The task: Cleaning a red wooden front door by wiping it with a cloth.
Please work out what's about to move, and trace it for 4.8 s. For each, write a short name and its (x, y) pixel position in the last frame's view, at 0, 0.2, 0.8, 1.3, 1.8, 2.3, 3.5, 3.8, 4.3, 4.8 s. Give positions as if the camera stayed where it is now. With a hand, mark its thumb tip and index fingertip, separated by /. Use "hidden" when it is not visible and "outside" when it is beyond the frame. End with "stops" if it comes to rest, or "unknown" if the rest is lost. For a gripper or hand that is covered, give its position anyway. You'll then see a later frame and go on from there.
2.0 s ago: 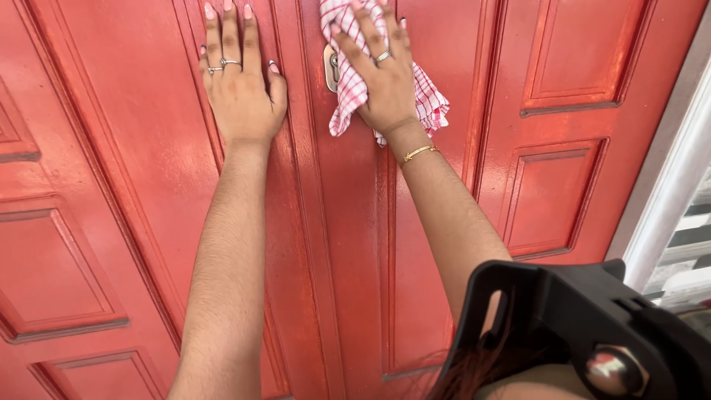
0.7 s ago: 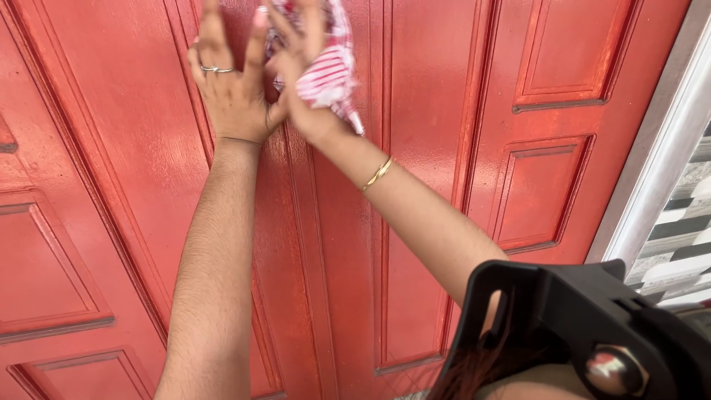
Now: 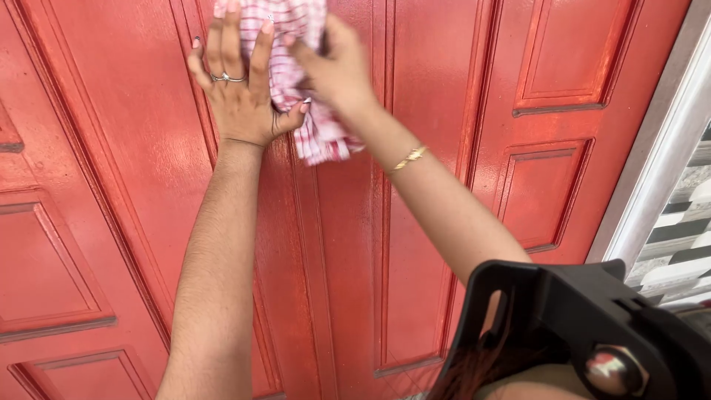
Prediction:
red and white checkered cloth: (295, 72) (280, 63) (281, 60) (254, 47) (245, 43) (251, 48) (243, 55) (240, 55) (245, 58) (244, 59)
left hand: (301, 90)/(266, 29) (281, 75)/(270, 23) (309, 60)/(273, 36) (268, 46)/outside (247, 42)/outside (251, 60)/(256, 9) (245, 76)/(244, 26) (248, 78)/(250, 28) (248, 78)/(248, 28) (252, 78)/(254, 34)
right hand: (290, 40)/(292, 30) (296, 30)/(300, 9) (347, 47)/(354, 4) (353, 47)/(355, 2) stops

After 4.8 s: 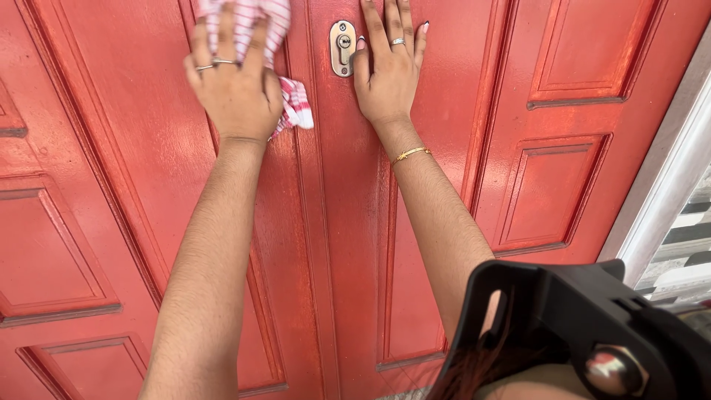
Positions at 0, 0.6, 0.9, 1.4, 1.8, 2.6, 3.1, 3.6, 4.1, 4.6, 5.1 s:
red and white checkered cloth: (251, 51) (229, 52) (234, 58) (270, 61) (265, 64) (264, 66) (225, 65) (230, 51) (235, 34) (238, 48) (257, 79)
left hand: (259, 70)/(261, 25) (240, 73)/(229, 25) (249, 78)/(246, 34) (263, 89)/(271, 54) (261, 93)/(267, 56) (269, 94)/(275, 61) (239, 94)/(235, 53) (253, 62)/(230, 13) (251, 34)/outside (252, 63)/(232, 13) (263, 107)/(262, 72)

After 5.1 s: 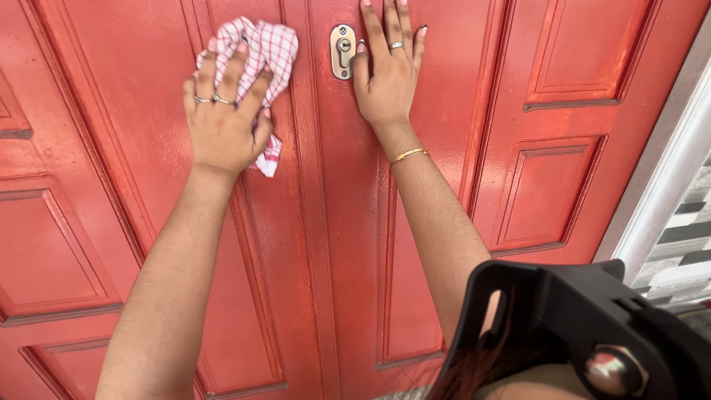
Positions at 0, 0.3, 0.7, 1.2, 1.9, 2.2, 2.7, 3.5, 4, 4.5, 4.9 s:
red and white checkered cloth: (251, 80) (256, 102) (240, 61) (240, 43) (184, 45) (249, 93) (230, 41) (351, 67) (367, 67) (413, 61) (400, 55)
left hand: (257, 108)/(256, 73) (265, 127)/(262, 94) (259, 86)/(253, 45) (256, 37)/outside (183, 55)/(171, 11) (256, 118)/(262, 94) (237, 49)/(222, 1) (278, 27)/outside (274, 44)/outside stops
right hand: (364, 45)/(367, 1) (365, 45)/outside (365, 44)/outside (366, 45)/(368, 1) (367, 46)/(371, 4) (367, 46)/(371, 5) (369, 45)/outside (362, 64)/(374, 9) (397, 47)/(387, 6) (405, 34)/outside (361, 33)/outside

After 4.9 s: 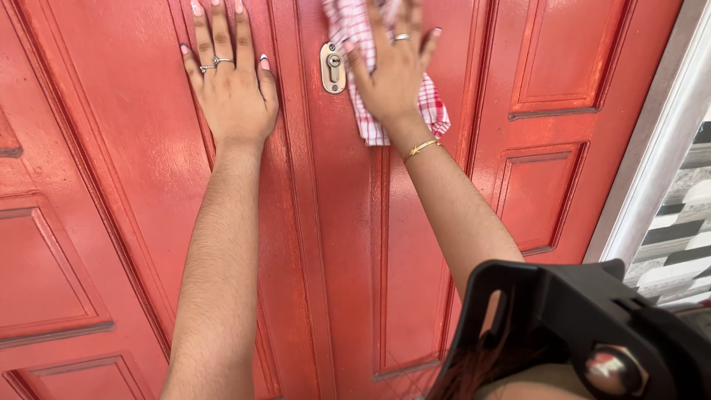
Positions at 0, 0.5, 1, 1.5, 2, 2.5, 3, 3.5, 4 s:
red and white checkered cloth: (383, 67) (382, 69) (370, 70) (377, 71) (380, 71) (392, 74) (381, 76) (383, 76) (401, 73)
right hand: (345, 46)/outside (347, 49)/(363, 2) (340, 62)/(345, 17) (355, 59)/(352, 16) (354, 61)/(351, 18) (369, 56)/(373, 16) (360, 67)/(361, 27) (356, 71)/(354, 26) (369, 59)/(370, 17)

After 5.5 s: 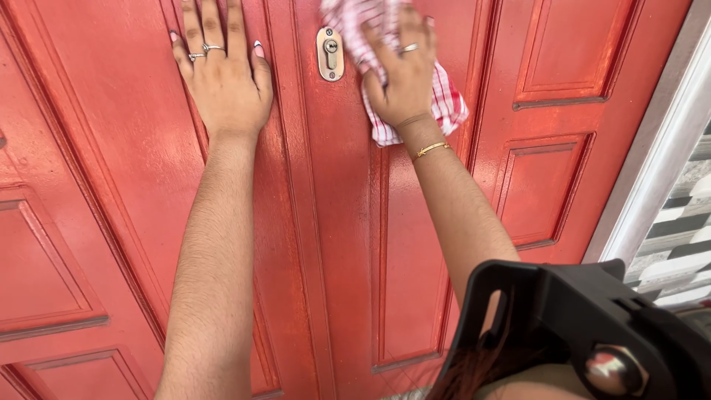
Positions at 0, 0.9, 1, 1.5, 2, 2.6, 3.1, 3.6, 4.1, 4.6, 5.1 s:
red and white checkered cloth: (396, 67) (390, 52) (383, 53) (410, 58) (414, 71) (398, 73) (377, 58) (387, 55) (393, 60) (396, 60) (407, 62)
right hand: (372, 59)/(370, 19) (365, 32)/outside (356, 41)/outside (374, 41)/(379, 1) (386, 62)/(399, 23) (370, 62)/(370, 17) (352, 50)/(337, 6) (354, 48)/outside (358, 48)/outside (364, 46)/outside (381, 39)/outside

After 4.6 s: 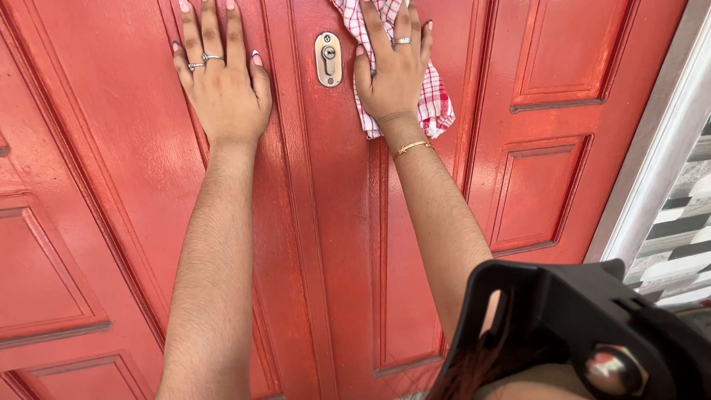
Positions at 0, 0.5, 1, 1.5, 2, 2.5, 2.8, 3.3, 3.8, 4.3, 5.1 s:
red and white checkered cloth: (393, 62) (404, 63) (394, 69) (396, 84) (385, 69) (398, 54) (403, 57) (391, 72) (279, 75) (272, 74) (261, 73)
left hand: (251, 58)/(227, 3) (250, 57)/(226, 3) (251, 56)/(226, 4) (250, 57)/(226, 4) (251, 58)/(227, 6) (251, 59)/(228, 4) (252, 59)/(228, 3) (254, 58)/(229, 0) (268, 74)/(224, 21) (239, 53)/(263, 29) (277, 68)/(240, 25)
right hand: (361, 48)/outside (378, 41)/outside (372, 71)/(370, 27) (366, 94)/(372, 49) (356, 57)/(351, 15) (360, 30)/outside (371, 30)/outside (369, 77)/(379, 31) (256, 47)/(251, 5) (352, 43)/(359, 3) (353, 54)/(357, 11)

